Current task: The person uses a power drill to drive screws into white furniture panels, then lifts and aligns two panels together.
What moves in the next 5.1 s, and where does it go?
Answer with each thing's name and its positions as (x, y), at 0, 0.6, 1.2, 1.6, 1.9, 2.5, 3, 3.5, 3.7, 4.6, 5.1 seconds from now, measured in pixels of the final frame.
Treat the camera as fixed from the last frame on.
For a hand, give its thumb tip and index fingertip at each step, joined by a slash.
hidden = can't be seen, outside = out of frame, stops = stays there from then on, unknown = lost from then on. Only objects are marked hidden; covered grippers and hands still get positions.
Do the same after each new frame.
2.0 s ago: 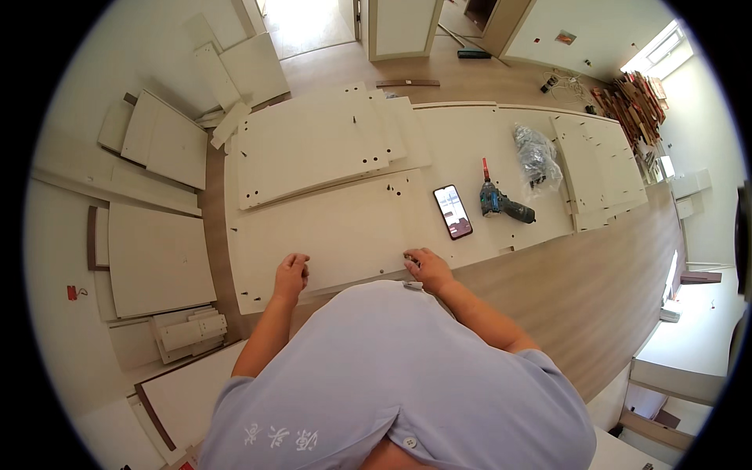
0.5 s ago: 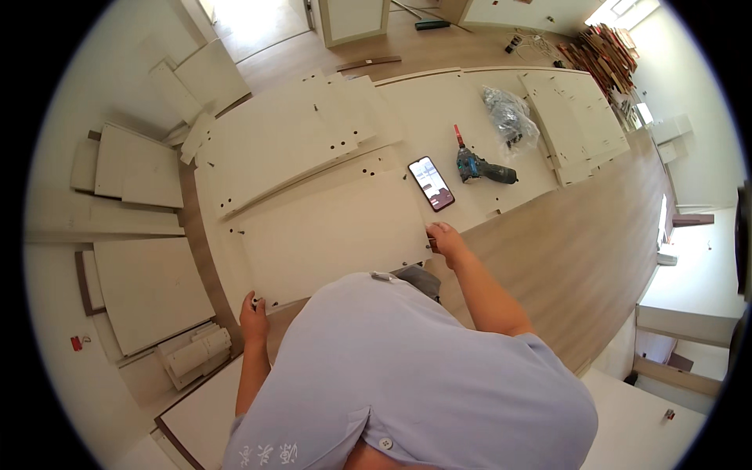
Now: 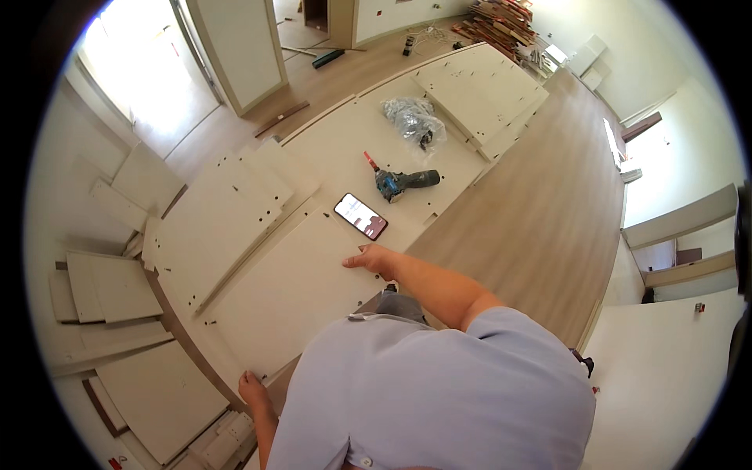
white panel with several upright screws: (294, 294) (382, 205) (523, 116) (521, 106) (523, 95) (507, 86) stops
left hand: (248, 373)/(248, 372) (263, 263)/(261, 260) (355, 214)/(355, 212) (350, 236)/(349, 236) (355, 248)/(352, 248) (359, 277)/(355, 277) (371, 268)/(367, 272) (313, 303)/(314, 300) (289, 309)/(291, 309) (249, 391)/(254, 395) (245, 404)/(250, 406)
right hand: (344, 263)/(347, 261) (456, 214)/(444, 209) (541, 145)/(536, 144) (528, 129)/(524, 131) (518, 109)/(515, 111) (494, 95)/(485, 97) (493, 101)/(487, 100) (432, 174)/(425, 162) (413, 191)/(404, 174) (369, 292)/(360, 272) (375, 285)/(366, 267)

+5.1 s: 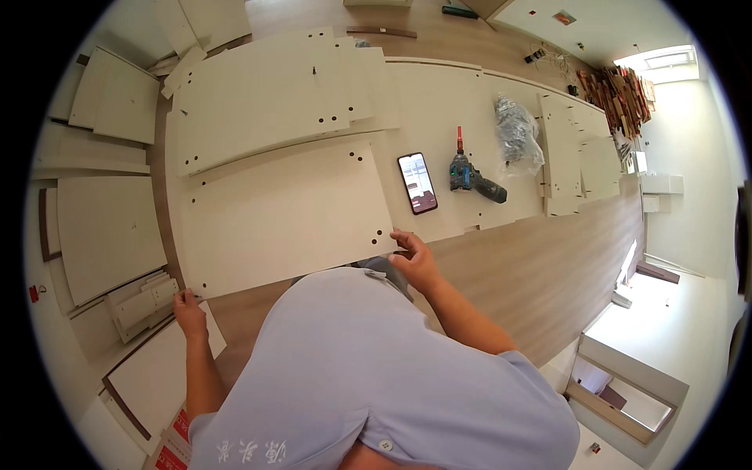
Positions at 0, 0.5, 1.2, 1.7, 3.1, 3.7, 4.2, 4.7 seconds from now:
white drilled panel with barcode label: (288, 217) (294, 248) (261, 237) (243, 304) (246, 261) (196, 283) stops
white panel with two upright screws: (261, 102) (261, 102) (261, 102) (261, 102) (261, 102) (261, 102) (254, 94) (251, 173)
left hand: (186, 289)/(190, 293) (125, 286)/(131, 283) (129, 256)/(137, 247) (162, 289)/(172, 286) (188, 245)/(195, 248) (172, 223)/(178, 222) (182, 168)/(189, 178) (190, 250)/(195, 262)
right hand: (391, 258)/(392, 235) (414, 240)/(415, 199) (381, 183)/(381, 160) (393, 237)/(393, 218) (378, 215)/(396, 208) (371, 194)/(381, 180) (348, 120)/(344, 125) (363, 216)/(363, 217)

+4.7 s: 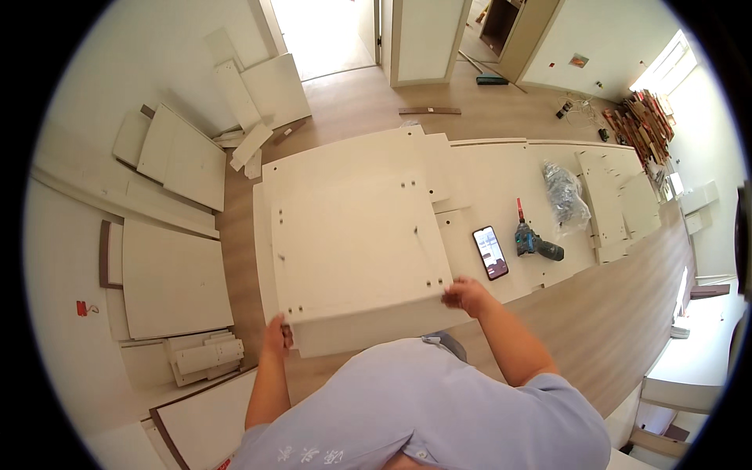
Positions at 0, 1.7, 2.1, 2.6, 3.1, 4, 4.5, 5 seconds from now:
white panel with two upright screws: (355, 247) (362, 286) (362, 286) (362, 286) (362, 286) hidden hidden hidden
wide white panel with four corner holes: (347, 153) (349, 190) (350, 206) (343, 169) (361, 230) (377, 289) stops
left hand: (278, 312)/(283, 324) (255, 243)/(255, 240) (232, 253)/(234, 247) (249, 196)/(243, 195) (256, 250)/(261, 241) (280, 320)/(282, 312) (284, 327)/(281, 305) (250, 267)/(246, 262)
right hand: (446, 284)/(445, 286) (442, 201)/(449, 195) (473, 187)/(474, 186) (444, 151)/(448, 148) (468, 212)/(457, 204) (480, 285)/(480, 259) (473, 282)/(484, 259) (477, 223)/(479, 218)

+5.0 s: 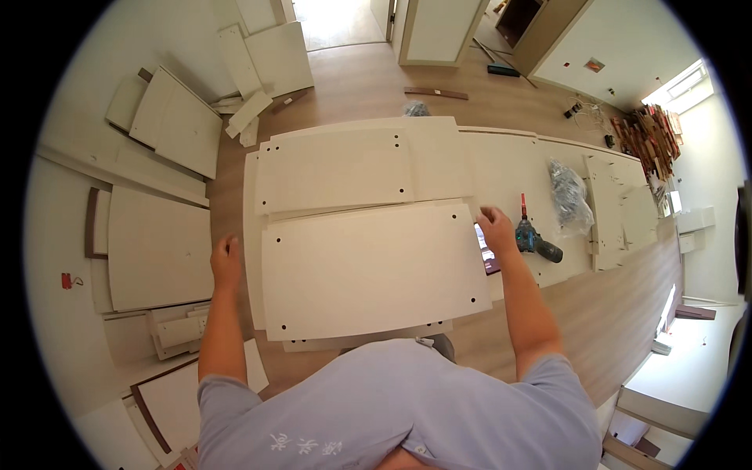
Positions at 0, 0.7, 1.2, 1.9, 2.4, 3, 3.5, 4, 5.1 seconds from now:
narrow white panel with paired holes: (335, 170) (337, 167) (341, 145) (349, 137) (356, 137) (355, 131) (352, 118) stops
left hand: (236, 240)/(232, 235) (265, 203)/(261, 218) (240, 155)/(239, 177) (250, 146)/(254, 168) (253, 145)/(259, 166) (255, 134)/(256, 146) (254, 103)/(252, 121) (256, 94)/(256, 109) (255, 92)/(257, 108)
right hand: (480, 215)/(482, 210) (409, 174)/(421, 166) (437, 125)/(430, 129) (445, 118)/(440, 125) (450, 121)/(445, 126) (449, 100)/(454, 115) (413, 101)/(429, 87) (413, 91)/(429, 77) (412, 91)/(430, 67)

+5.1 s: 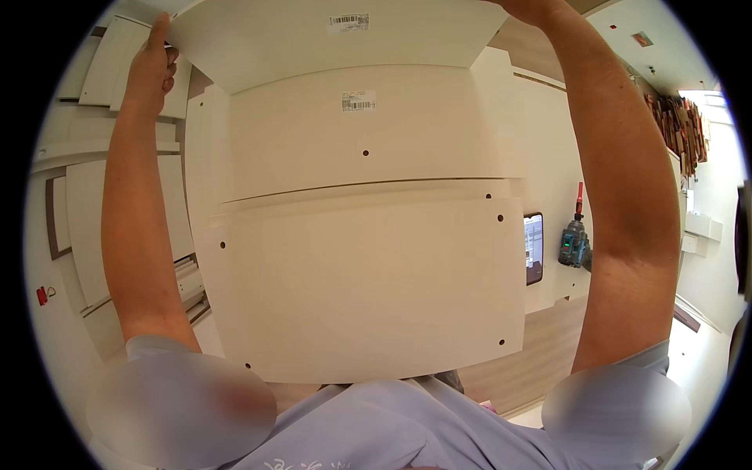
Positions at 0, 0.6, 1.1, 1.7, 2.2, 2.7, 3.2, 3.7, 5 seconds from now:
narrow white panel with paired holes: (343, 33) (339, 34) (337, 34) (343, 35) (342, 38) (328, 56) (344, 121) (381, 210) (660, 257)
left hand: (168, 16)/(178, 37) (163, 20)/(175, 39) (162, 22)/(173, 39) (170, 11)/(183, 31) (163, 21)/(176, 38) (164, 89)/(176, 107) (213, 167)/(216, 183) (190, 259)/(196, 260) (419, 322)/(422, 315)
right hand: outside outside outside outside outside (476, 63)/(496, 42) (481, 159)/(478, 122) (515, 224)/(505, 215) (646, 289)/(642, 281)

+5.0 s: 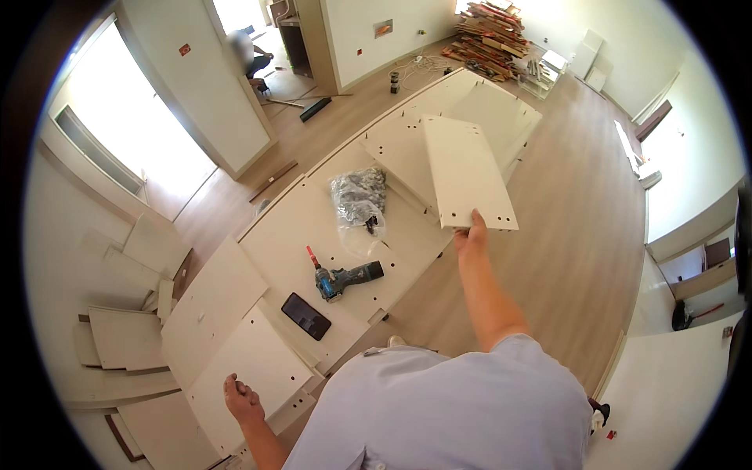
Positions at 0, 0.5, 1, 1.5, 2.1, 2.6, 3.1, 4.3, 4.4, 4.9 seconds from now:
narrow white panel with paired holes: (466, 170) (466, 152) (455, 155) (463, 141) stops
blue and black cordless drill: (343, 280) (343, 280) (343, 280) (343, 280) (343, 280) (354, 271) (311, 267) (220, 320) (216, 319) (195, 327)
handful of small dark screws: (241, 388) (238, 417) (240, 402) (254, 393) (200, 412) (206, 396) (209, 357) hidden hidden hidden
left hand: (227, 378)/(233, 377) (224, 409)/(228, 406) (227, 392)/(232, 390) (248, 390)/(246, 384) (188, 406)/(191, 402) (195, 386)/(197, 384) (199, 347)/(202, 342) (206, 341)/(200, 333) (206, 347)/(199, 337) (210, 347)/(198, 335)
right hand: (474, 210)/(473, 207) (456, 173)/(454, 174) (432, 184)/(424, 188) (414, 219)/(410, 219) (294, 290)/(296, 289) (376, 273)/(362, 256) (326, 291)/(315, 269) (225, 329)/(230, 327) (221, 329)/(226, 325) (205, 331)/(208, 325)

